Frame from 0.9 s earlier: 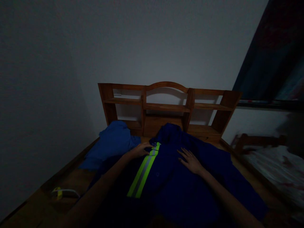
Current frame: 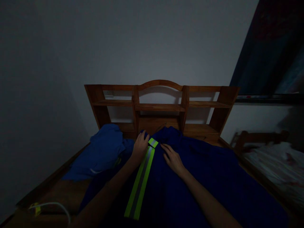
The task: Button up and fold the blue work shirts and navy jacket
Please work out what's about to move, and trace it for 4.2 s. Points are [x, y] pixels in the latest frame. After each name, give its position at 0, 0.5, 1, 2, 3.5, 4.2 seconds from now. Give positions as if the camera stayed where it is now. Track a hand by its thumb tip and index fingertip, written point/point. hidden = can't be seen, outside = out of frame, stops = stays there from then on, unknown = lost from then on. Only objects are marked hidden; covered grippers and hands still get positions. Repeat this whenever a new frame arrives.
navy jacket with reflective stripes: [171, 181] [173, 179] [172, 181] [172, 183] [172, 180] [180, 181]
left hand: [146, 142]/[150, 135] [156, 153]/[163, 151] [157, 151]/[159, 150] [157, 153]/[160, 152] [156, 148]/[158, 145] [179, 157]/[180, 156]
right hand: [166, 153]/[161, 144] [167, 150]/[163, 148] [165, 154]/[161, 149] [163, 154]/[161, 152] [184, 163]/[181, 157] [185, 157]/[184, 158]

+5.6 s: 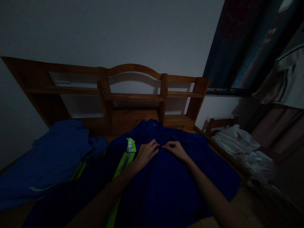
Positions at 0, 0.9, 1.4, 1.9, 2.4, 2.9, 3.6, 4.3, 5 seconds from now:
navy jacket with reflective stripes: [159, 176] [159, 175] [153, 176] [152, 172] [152, 175] stops
left hand: [158, 150]/[160, 146] [159, 149]/[162, 146] [143, 137]/[145, 136] [159, 147]/[164, 144] [159, 148]/[163, 144] [159, 149]/[162, 144] [159, 148]/[162, 144] [161, 150]/[163, 146] [161, 150]/[164, 144]
right hand: [165, 147]/[164, 147] [165, 145]/[165, 147] [169, 152]/[167, 145] [170, 141]/[168, 142] [168, 144]/[168, 147] [168, 145]/[168, 149] stops

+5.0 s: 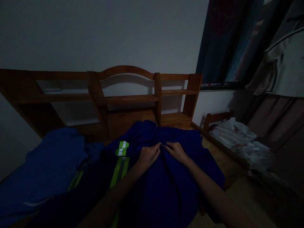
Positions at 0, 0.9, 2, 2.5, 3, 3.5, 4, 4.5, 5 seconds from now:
left hand: [159, 150]/[162, 144] [147, 141]/[148, 138] [151, 145]/[155, 143] [150, 140]/[148, 145] [154, 146]/[159, 140] [149, 147]/[156, 140] [155, 144]/[157, 141] [155, 145]/[157, 143] [156, 147]/[159, 143]
right hand: [164, 146]/[164, 148] [172, 151]/[168, 138] [172, 131]/[170, 131] [169, 136]/[175, 145] [167, 139]/[165, 133] [168, 139]/[171, 123] [171, 135]/[174, 127] [172, 135]/[170, 133] [173, 135]/[170, 132]

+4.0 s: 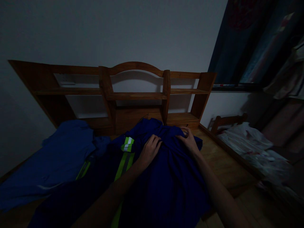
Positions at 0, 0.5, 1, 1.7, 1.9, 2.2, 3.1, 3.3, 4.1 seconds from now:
left hand: [161, 143]/[163, 141] [161, 144]/[163, 142] [162, 146]/[165, 142] [160, 145]/[165, 137] [162, 147]/[168, 141] [164, 151]/[169, 148] [164, 151]/[168, 148] [163, 149]/[167, 146] [157, 143]/[160, 142]
right hand: [178, 135]/[181, 128] [179, 135]/[177, 133] [180, 136]/[177, 132] [180, 135]/[178, 132] [181, 136]/[178, 132] [180, 137]/[178, 132] [180, 137]/[177, 133] [180, 137]/[178, 133] [177, 139]/[175, 130]

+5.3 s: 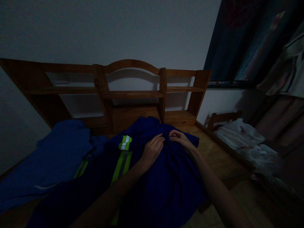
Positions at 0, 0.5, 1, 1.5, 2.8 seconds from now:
navy jacket with reflective stripes: [150, 172] [150, 172] [150, 173] [150, 173] [149, 164]
left hand: [162, 144]/[167, 140] [164, 145]/[167, 143] [164, 145]/[166, 144] [163, 145]/[165, 143] [137, 133]/[138, 132]
right hand: [170, 139]/[170, 136] [170, 139]/[168, 137] [171, 139]/[168, 136] [170, 143]/[169, 137] [179, 132]/[176, 132]

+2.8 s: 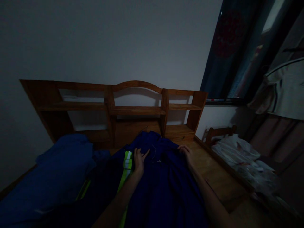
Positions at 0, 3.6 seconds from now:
navy jacket with reflective stripes: [152, 184] [78, 162]
right hand: [180, 149]/[178, 149] [104, 172]/[104, 167]

